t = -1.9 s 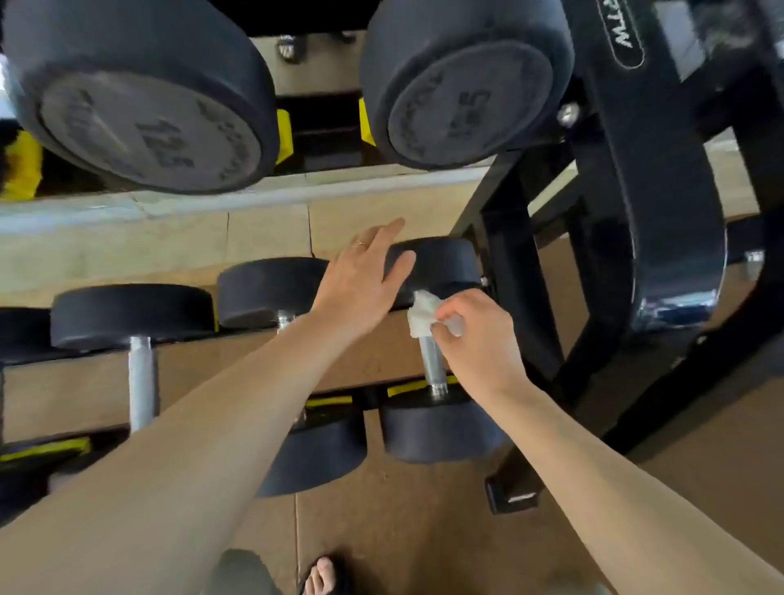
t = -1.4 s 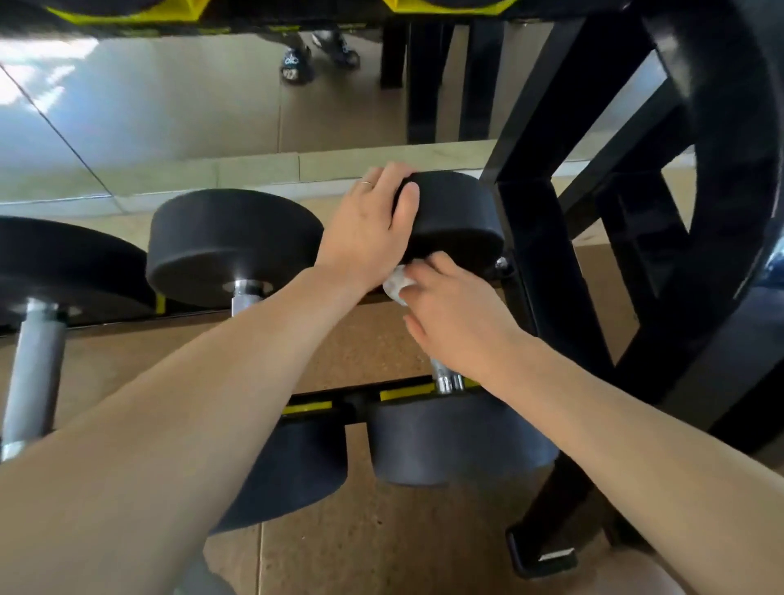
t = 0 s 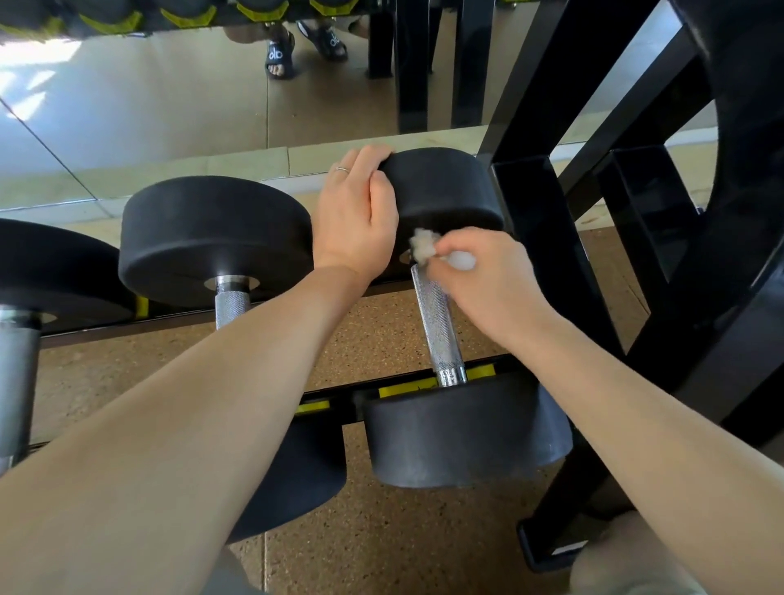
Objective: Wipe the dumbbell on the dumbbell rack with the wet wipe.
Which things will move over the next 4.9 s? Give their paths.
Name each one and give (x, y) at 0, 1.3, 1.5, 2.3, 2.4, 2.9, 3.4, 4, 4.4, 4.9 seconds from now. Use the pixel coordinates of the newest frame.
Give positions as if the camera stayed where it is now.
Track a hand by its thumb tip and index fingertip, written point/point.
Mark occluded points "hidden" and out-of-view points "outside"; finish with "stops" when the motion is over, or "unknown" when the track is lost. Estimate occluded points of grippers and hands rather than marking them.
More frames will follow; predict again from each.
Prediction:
white wet wipe: (429, 249) (462, 326) (467, 356) (442, 371) (464, 368) (467, 374) (437, 363) (464, 318) (465, 317) (452, 280)
right hand: (432, 258)/(427, 263) (459, 331)/(460, 343) (460, 352)/(485, 369) (444, 354)/(479, 383) (457, 347)/(479, 379) (448, 360)/(493, 380) (454, 361)/(480, 369) (478, 323)/(478, 332) (481, 311)/(475, 323) (456, 289)/(446, 290)

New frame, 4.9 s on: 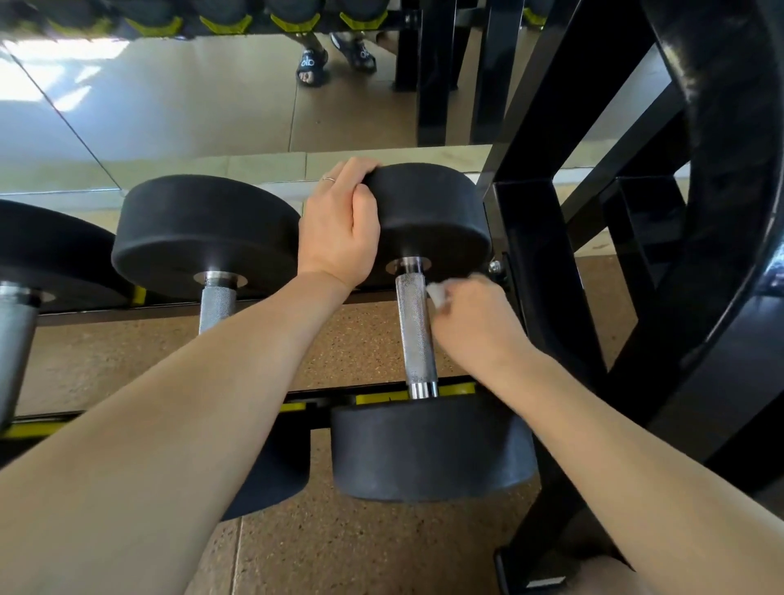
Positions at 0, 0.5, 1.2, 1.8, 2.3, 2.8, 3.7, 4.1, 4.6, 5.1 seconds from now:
white wet wipe: (436, 294) (434, 375) (213, 289) (247, 291) (174, 279) (229, 288) (184, 332) (185, 384) (227, 405) (159, 407)
left hand: (355, 186)/(378, 176) (352, 184)/(377, 177) (196, 134)/(216, 167) (166, 157)/(143, 194) (169, 156)/(155, 194) (164, 159)/(145, 195) stops
right hand: (438, 304)/(430, 304) (440, 371)/(464, 387) (222, 291)/(204, 284) (258, 313)/(249, 300) (179, 276)/(177, 287) (229, 289)/(231, 298) (188, 327)/(183, 325) (200, 367)/(184, 384) (233, 398)/(231, 403) (179, 394)/(202, 410)

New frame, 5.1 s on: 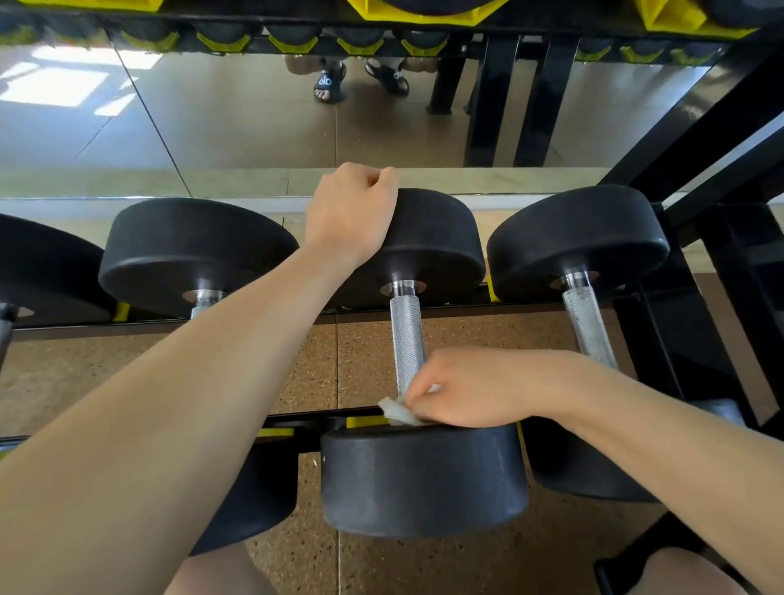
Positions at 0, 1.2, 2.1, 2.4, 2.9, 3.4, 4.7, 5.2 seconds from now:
white wet wipe: (399, 411) (418, 314) (378, 316) (389, 395) (431, 307) (427, 346) (410, 410) (402, 377)
right hand: (411, 399)/(451, 414) (422, 310)/(413, 325) (384, 324)/(367, 308) (398, 380)/(395, 398) (446, 296)/(423, 291) (428, 334)/(438, 360) (414, 396)/(447, 410) (405, 361)/(417, 381)

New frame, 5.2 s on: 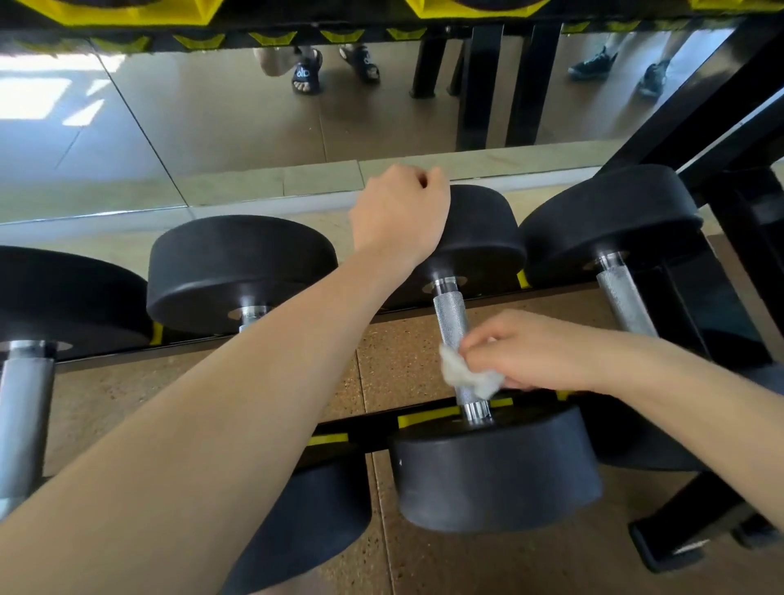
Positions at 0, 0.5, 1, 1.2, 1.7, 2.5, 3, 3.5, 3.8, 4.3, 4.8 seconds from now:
white wet wipe: (467, 373) (464, 293) (413, 353) (272, 352) (242, 328) (221, 358) (229, 444) (248, 401) (277, 349) (254, 330) (221, 329)
left hand: (422, 168)/(424, 212) (421, 170)/(419, 208) (386, 171)/(376, 206) (236, 183)/(244, 230) (178, 190)/(191, 251) (170, 199)/(171, 257) (170, 202)/(163, 256) stops
right hand: (467, 358)/(483, 376) (482, 288)/(465, 297) (411, 341)/(389, 358) (288, 354)/(245, 334) (267, 344)/(246, 325) (226, 363)/(218, 357) (241, 432)/(214, 448) (251, 377)/(218, 387) (281, 349)/(261, 353) (265, 322)/(254, 330) (233, 331)/(204, 315)

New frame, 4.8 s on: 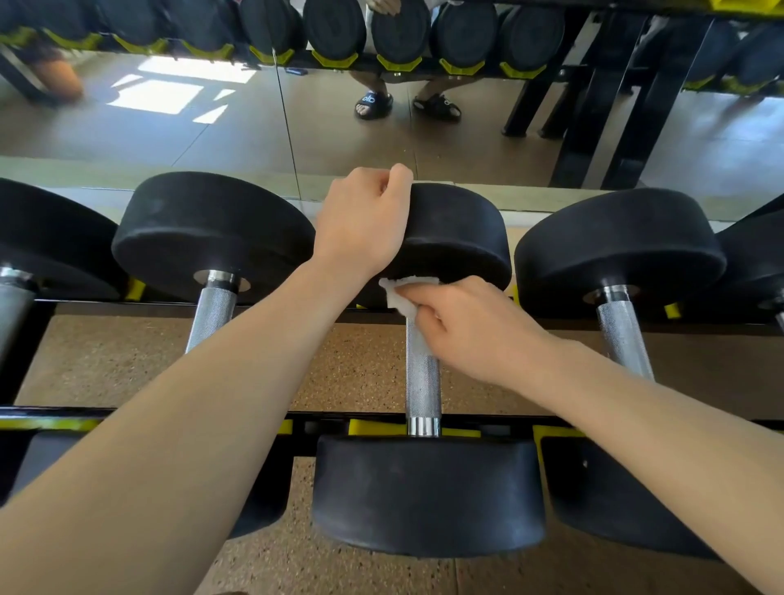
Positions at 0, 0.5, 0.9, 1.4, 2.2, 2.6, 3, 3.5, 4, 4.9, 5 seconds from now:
white wet wipe: (403, 293) (433, 302) (450, 323) (447, 348) (430, 419) (445, 418) (392, 417) (425, 383) (426, 309) (182, 288) (206, 285)
left hand: (393, 168)/(387, 211) (394, 167)/(383, 209) (395, 167)/(388, 213) (392, 168)/(384, 209) (392, 168)/(388, 212) (393, 165)/(390, 214) (393, 160)/(386, 213) (390, 159)/(397, 214) (379, 166)/(364, 217) (142, 152)/(152, 209) (142, 156)/(148, 213)
right hand: (419, 296)/(386, 279) (447, 289)/(423, 278) (447, 317)/(433, 329) (441, 349)/(442, 356) (447, 421)/(468, 445) (450, 420)/(479, 437) (411, 416)/(432, 437) (427, 382)/(449, 402) (442, 305)/(430, 315) (192, 298)/(197, 289) (221, 305)/(229, 294)

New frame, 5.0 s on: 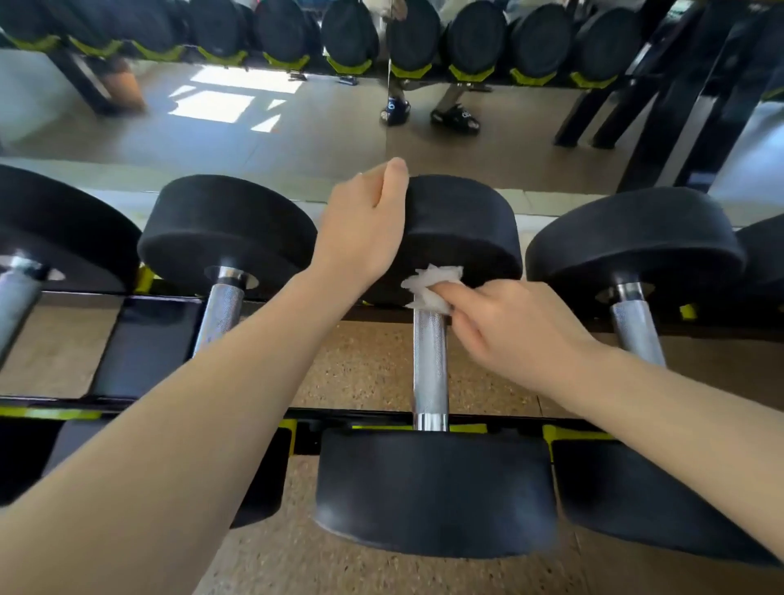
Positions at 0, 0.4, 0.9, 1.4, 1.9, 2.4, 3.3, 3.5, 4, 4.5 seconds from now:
white wet wipe: (430, 287) (458, 309) (460, 328) (467, 309) (416, 288) (464, 341) (448, 293) (434, 333) (475, 380) (408, 380)
left hand: (393, 159)/(391, 215) (389, 163)/(394, 213) (385, 162)/(403, 204) (386, 166)/(405, 210) (387, 168)/(398, 214) (387, 166)/(401, 212) (386, 166)/(392, 214) (387, 167)/(393, 216) (385, 164)/(402, 205) (388, 164)/(399, 209)
right hand: (457, 307)/(444, 296) (450, 307)/(450, 306) (439, 310)/(433, 301) (454, 289)/(451, 275) (435, 324)/(421, 298) (450, 335)/(424, 318) (475, 286)/(440, 274) (469, 336)/(432, 334) (474, 379)/(456, 359) (431, 364)/(398, 389)

